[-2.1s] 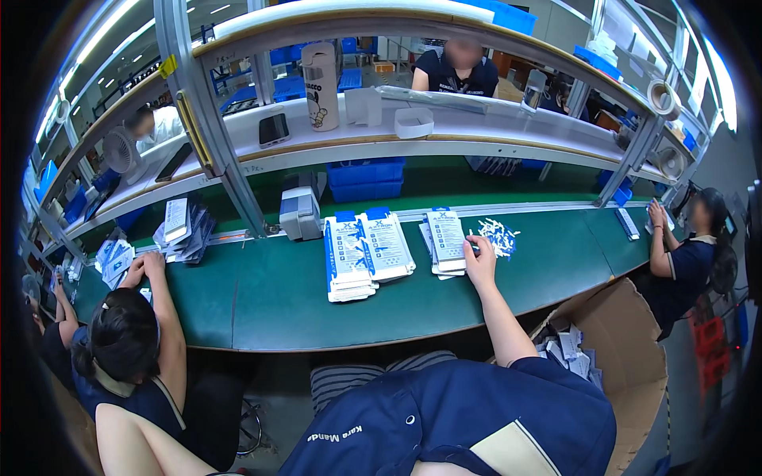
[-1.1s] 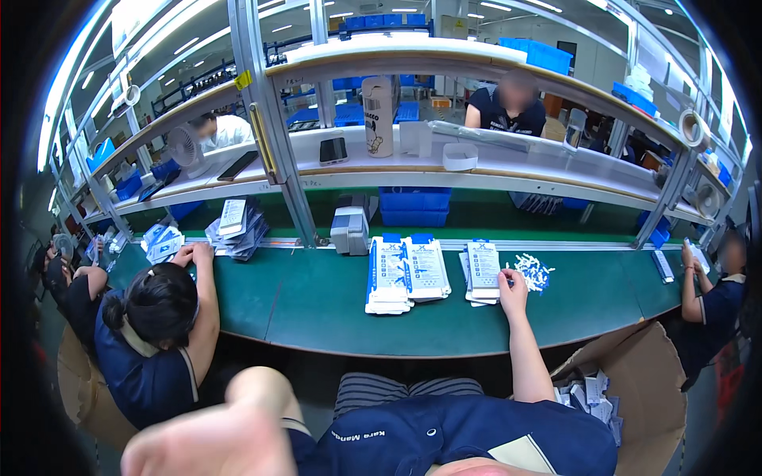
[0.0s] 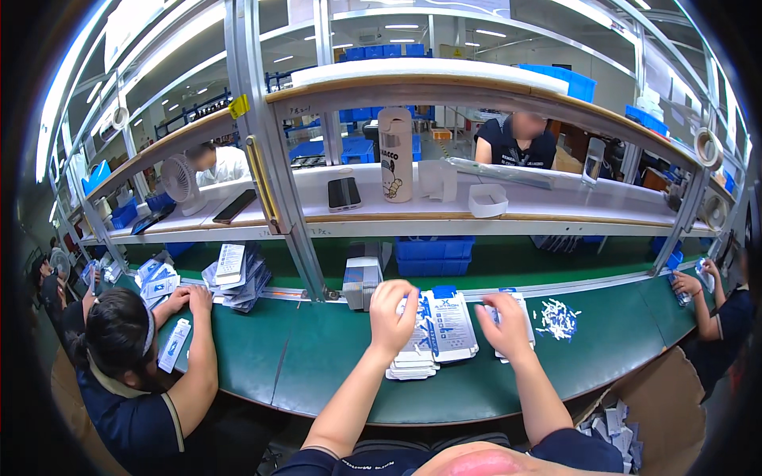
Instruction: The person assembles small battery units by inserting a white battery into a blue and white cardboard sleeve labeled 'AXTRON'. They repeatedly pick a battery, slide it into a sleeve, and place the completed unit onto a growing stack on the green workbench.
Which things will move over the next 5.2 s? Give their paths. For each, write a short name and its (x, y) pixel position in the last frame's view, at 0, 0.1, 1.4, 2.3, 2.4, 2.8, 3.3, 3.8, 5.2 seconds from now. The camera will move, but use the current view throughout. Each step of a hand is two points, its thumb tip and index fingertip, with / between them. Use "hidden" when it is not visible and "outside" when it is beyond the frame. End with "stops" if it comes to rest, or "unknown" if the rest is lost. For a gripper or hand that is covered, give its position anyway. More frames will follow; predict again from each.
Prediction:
blue and white AXTRON cardboard sleeve: (449, 321) (449, 321) (453, 319) (458, 308) (460, 309) (457, 305) (462, 288) (444, 308) (439, 317)
left hand: (413, 298)/(412, 300) (416, 288)/(415, 290) (427, 314)/(425, 311) (435, 318)/(429, 299) (437, 318)/(432, 299) (443, 328)/(436, 297) (433, 313)/(431, 298) (412, 309)/(417, 301) (412, 317)/(417, 309)
right hand: (481, 312)/(487, 300) (459, 305)/(467, 291) (454, 312)/(464, 295) (468, 329)/(452, 295) (471, 334)/(450, 297) (466, 343)/(443, 306) (454, 325)/(467, 297) (465, 325)/(458, 286) (466, 325)/(447, 294)

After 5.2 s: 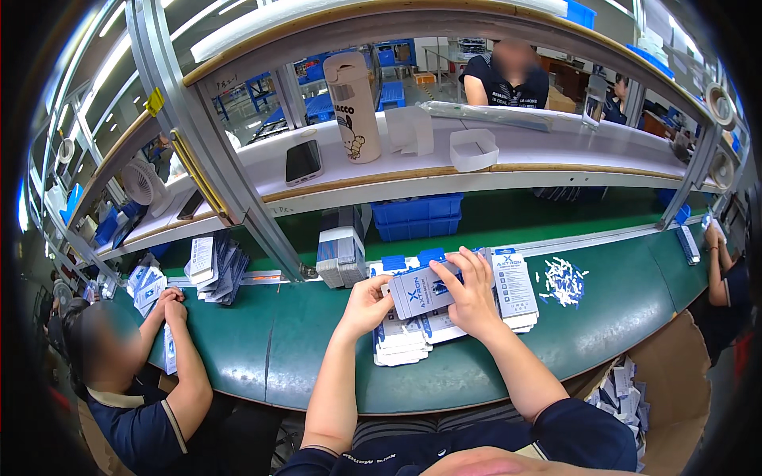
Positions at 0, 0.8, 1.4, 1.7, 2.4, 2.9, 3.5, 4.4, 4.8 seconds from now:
blue and white AXTRON cardboard sleeve: (429, 289) (431, 288) (424, 282) (423, 280) (427, 275) (422, 270) (421, 292) (436, 284) (407, 288)
left hand: (398, 292)/(404, 281) (399, 292)/(399, 291) (387, 279)/(393, 282) (382, 269)/(387, 261) (386, 274)/(392, 271) (378, 272)/(386, 264) (399, 276)/(405, 273) (424, 291)/(430, 300) (385, 271)/(399, 280)
right hand: (461, 296)/(434, 265) (461, 297)/(439, 263) (444, 306)/(439, 260) (435, 308)/(440, 259) (444, 300)/(447, 253) (430, 301)/(438, 259) (437, 287)/(420, 295) (450, 274)/(450, 273) (425, 308)/(423, 321)

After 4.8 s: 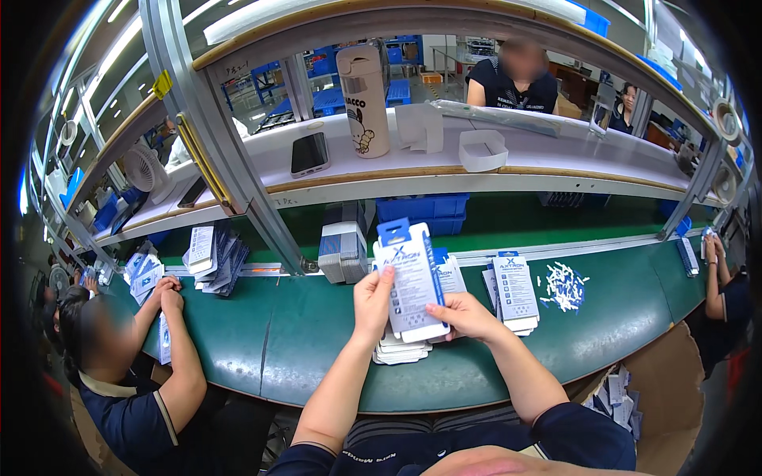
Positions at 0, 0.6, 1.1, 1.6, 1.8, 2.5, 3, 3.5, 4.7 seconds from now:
blue and white AXTRON cardboard sleeve: (410, 286) (425, 314) (443, 326) (432, 328) (431, 329) (426, 326) (424, 326) (424, 333) (422, 339)
left hand: (389, 267)/(402, 278) (421, 283)/(407, 265) (431, 291)/(417, 282) (428, 292)/(415, 294) (429, 294)/(418, 295) (427, 296)/(418, 292) (427, 295)/(416, 292) (428, 294)/(423, 289) (430, 299)/(423, 305)
right hand: (427, 306)/(425, 320) (440, 291)/(442, 268) (437, 290)/(442, 284) (436, 292)/(444, 275) (437, 296)/(439, 277) (437, 296)/(437, 276) (438, 294)/(434, 280) (438, 297)/(437, 291) (433, 303)/(435, 314)

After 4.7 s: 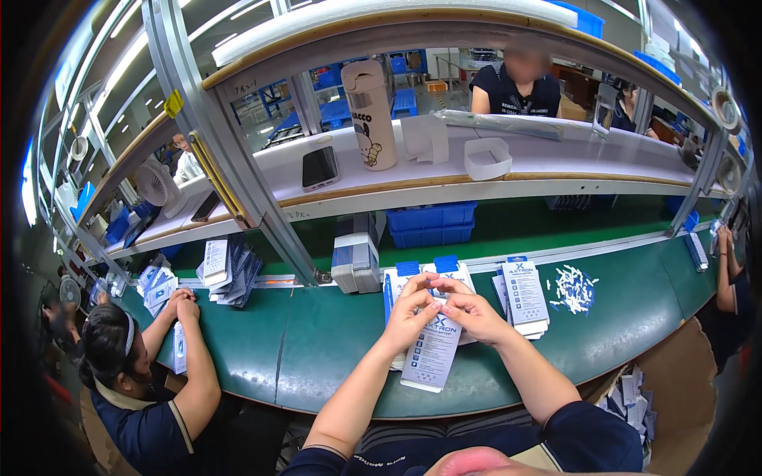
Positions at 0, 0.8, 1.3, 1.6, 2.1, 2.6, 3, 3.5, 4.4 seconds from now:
blue and white AXTRON cardboard sleeve: (433, 345) (432, 332) (432, 323) (438, 332) (440, 332) (444, 339) (445, 340) (444, 340) (447, 347)
left hand: (441, 306)/(434, 312) (425, 289)/(427, 291) (421, 285)/(412, 281) (428, 288)/(424, 291) (422, 284)/(422, 284) (419, 290)/(422, 290) (422, 296)/(426, 299) (420, 295)/(423, 298) (447, 301)/(444, 300)
right hand: (443, 309)/(446, 321) (444, 301)/(441, 284) (446, 298)/(449, 280) (448, 299)/(456, 295) (455, 283)/(449, 280) (456, 288)/(452, 287) (460, 291)/(459, 295) (458, 292)/(460, 298) (454, 290)/(466, 302)

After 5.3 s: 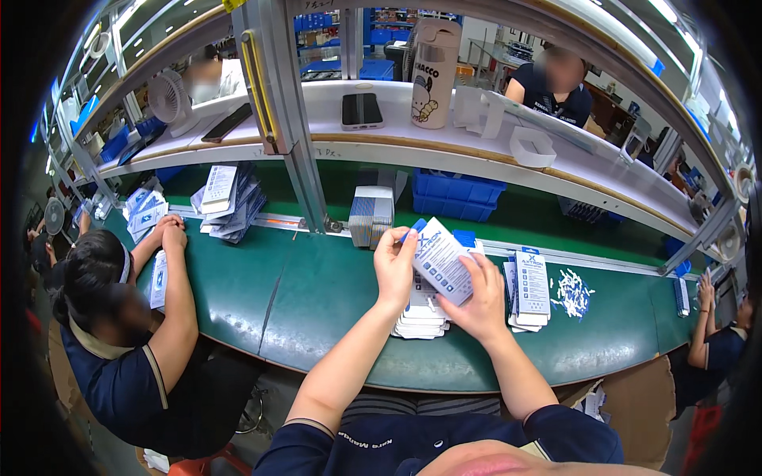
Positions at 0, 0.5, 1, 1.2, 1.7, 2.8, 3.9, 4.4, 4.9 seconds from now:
blue and white AXTRON cardboard sleeve: (444, 261) (546, 260) (540, 270) (538, 281) stops
blue and white AXTRON cardboard sleeve: (469, 246) (469, 246) (469, 246) (469, 246) (469, 246) (469, 246) (467, 277) (478, 268) (517, 240)
left hand: (413, 233)/(413, 236) (439, 246)/(437, 245) (438, 242)/(437, 245) (438, 242)/(438, 245) (439, 244)/(438, 245) (420, 236)/(422, 239) (418, 236)/(419, 239) (420, 238)/(420, 240) (438, 247)/(436, 248)
right hand: (444, 298)/(464, 258) (533, 284)/(558, 279) (527, 292)/(554, 287) (525, 302)/(552, 295) (522, 308)/(548, 294) (479, 260)/(483, 258) (470, 270)/(488, 267) (494, 251)/(491, 254) (531, 250)/(530, 242)

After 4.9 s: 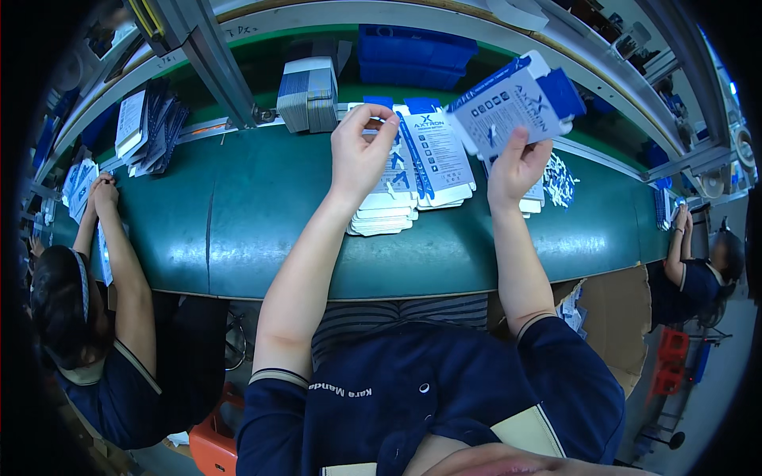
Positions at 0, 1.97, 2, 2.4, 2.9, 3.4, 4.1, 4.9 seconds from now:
blue and white AXTRON cardboard sleeve: (512, 109) (442, 138) (442, 139) (441, 139) (439, 144) (440, 139) (439, 138) (456, 126)
left hand: (395, 119)/(393, 120) (390, 130)/(394, 115) (390, 132)/(393, 116) (398, 133)/(402, 115) (399, 142)/(401, 130) (402, 135)/(394, 141) (389, 135)/(394, 119) (392, 118)/(393, 119)
right hand: (517, 125)/(515, 115) (453, 156)/(447, 106) (453, 156)/(446, 107) (456, 154)/(445, 108) (450, 159)/(437, 113) (450, 156)/(445, 106) (449, 156)/(444, 108) (444, 150)/(469, 95)

